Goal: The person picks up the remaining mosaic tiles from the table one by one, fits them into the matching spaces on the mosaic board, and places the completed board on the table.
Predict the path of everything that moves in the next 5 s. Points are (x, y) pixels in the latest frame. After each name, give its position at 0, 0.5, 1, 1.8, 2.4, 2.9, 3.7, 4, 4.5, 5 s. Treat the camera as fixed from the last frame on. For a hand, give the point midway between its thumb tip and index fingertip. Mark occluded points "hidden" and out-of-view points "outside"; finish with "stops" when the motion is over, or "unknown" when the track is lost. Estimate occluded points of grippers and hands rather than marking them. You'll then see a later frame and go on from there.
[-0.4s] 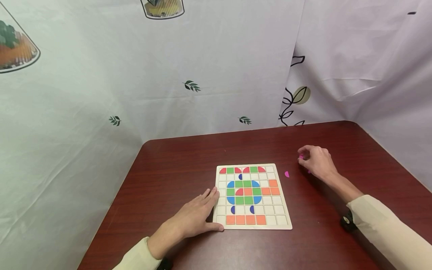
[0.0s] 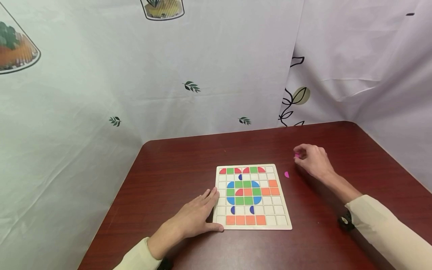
pink semicircle tile: (297, 155) (291, 157) (284, 160) (271, 170) (267, 179) (266, 181) stops
right hand: (295, 155) (289, 157) (280, 161) (266, 175) (262, 182) (261, 185) (260, 188) (261, 184) stops

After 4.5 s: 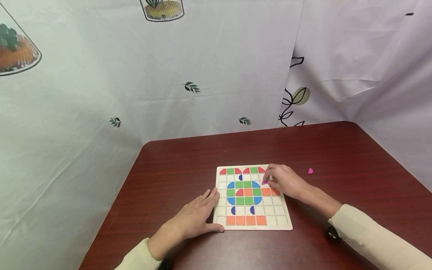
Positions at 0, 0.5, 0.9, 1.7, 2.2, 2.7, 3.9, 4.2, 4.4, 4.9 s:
right hand: (263, 184) (263, 185) (263, 184) (281, 157) (291, 153) (294, 154) (286, 174) (285, 175) stops

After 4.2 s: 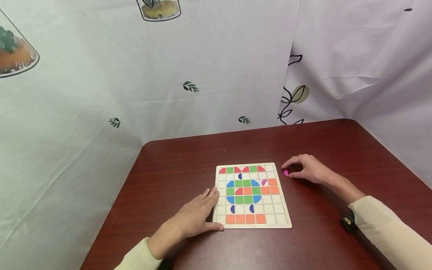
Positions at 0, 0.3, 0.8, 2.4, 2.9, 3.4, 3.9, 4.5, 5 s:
pink semicircle tile: (286, 173) (285, 173) (286, 174) (287, 176) (285, 173) (283, 171) (280, 168) (274, 168) (270, 168)
right hand: (284, 173) (283, 175) (283, 176) (285, 176) (283, 175) (281, 172) (279, 169) (273, 168) (269, 169)

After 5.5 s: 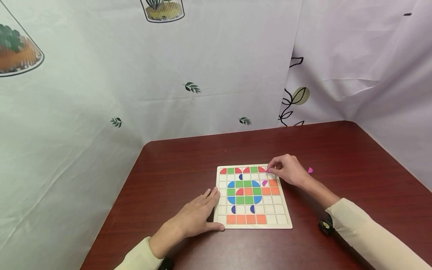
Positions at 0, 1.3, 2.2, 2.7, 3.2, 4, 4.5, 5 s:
right hand: (267, 171) (262, 174) (260, 177) (259, 176) (260, 176) (268, 166) (275, 157) (281, 148)

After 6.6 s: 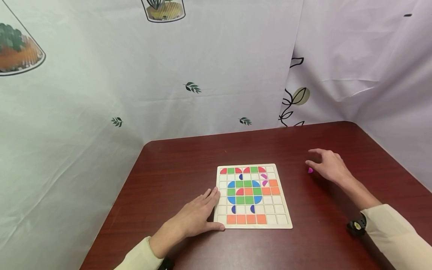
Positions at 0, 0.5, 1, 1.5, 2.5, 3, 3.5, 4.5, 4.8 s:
right hand: (308, 157) (310, 166) stops

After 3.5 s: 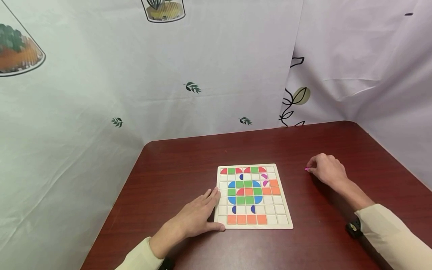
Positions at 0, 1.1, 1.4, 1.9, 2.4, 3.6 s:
pink semicircle tile: (308, 170) (308, 169) (308, 168) (306, 167) (300, 163) (279, 161)
right hand: (308, 170) (308, 169) (309, 169) (307, 167) (300, 164) (278, 162)

